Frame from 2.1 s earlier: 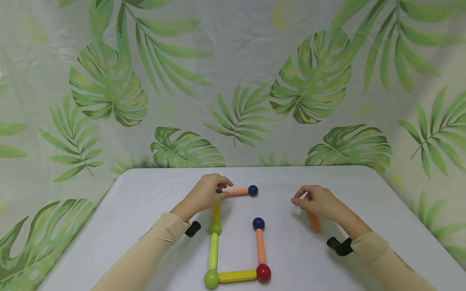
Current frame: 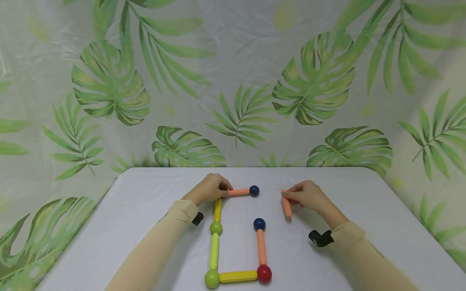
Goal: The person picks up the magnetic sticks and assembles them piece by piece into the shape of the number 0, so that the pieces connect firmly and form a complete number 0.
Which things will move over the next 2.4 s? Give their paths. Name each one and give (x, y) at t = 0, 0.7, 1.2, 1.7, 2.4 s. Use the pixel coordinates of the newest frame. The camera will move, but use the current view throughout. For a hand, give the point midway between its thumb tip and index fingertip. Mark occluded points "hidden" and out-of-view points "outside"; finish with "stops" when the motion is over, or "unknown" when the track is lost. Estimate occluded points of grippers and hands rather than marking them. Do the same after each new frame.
orange magnetic stick: (286, 204) (264, 201) (256, 206) stops
right hand: (287, 195) (265, 192) (259, 196) (260, 199) (260, 201)

